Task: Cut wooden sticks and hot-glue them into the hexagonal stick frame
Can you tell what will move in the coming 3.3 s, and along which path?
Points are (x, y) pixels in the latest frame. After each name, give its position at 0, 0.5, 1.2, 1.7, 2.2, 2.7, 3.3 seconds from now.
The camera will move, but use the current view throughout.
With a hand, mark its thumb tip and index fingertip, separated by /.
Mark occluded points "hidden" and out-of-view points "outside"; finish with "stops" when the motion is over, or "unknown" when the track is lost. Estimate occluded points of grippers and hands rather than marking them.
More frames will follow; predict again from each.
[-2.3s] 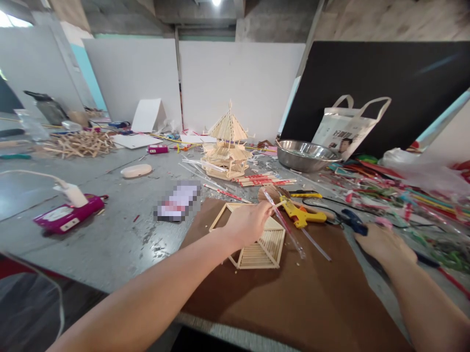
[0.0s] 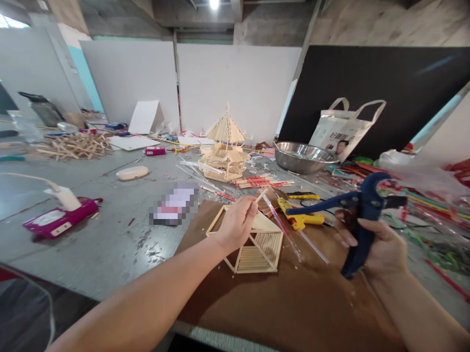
blue pipe cutter: (366, 210) (325, 218) (347, 223) (343, 221) (312, 229) (301, 232) (305, 227)
thin wooden stick: (259, 198) (271, 208) (282, 223) (288, 228) (270, 204) (280, 216) (247, 230)
left hand: (257, 205)/(259, 213) (272, 215)/(267, 234) (276, 229)/(273, 237) (277, 232)/(279, 235) (267, 211)/(266, 218) (273, 220)/(275, 229) (241, 237)/(236, 240)
right hand: (353, 218)/(340, 215) (321, 233)/(310, 218) (338, 235)/(316, 223) (333, 230)/(314, 216) (303, 235)/(302, 215) (297, 239)/(294, 220) (300, 233)/(300, 215)

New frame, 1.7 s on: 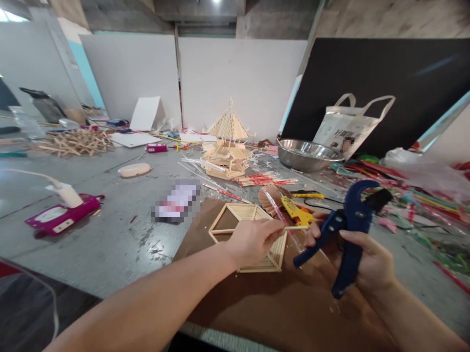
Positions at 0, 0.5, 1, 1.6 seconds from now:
blue pipe cutter: (352, 221) (318, 229) (307, 231) (310, 227)
thin wooden stick: (294, 228) (275, 202) (285, 215) (251, 229)
left hand: (283, 232)/(284, 234) (272, 210)/(270, 217) (279, 220)/(280, 228) (244, 237)/(239, 239)
right hand: (342, 231)/(321, 216) (308, 235)/(307, 214) (303, 239)/(299, 219) (305, 233)/(305, 214)

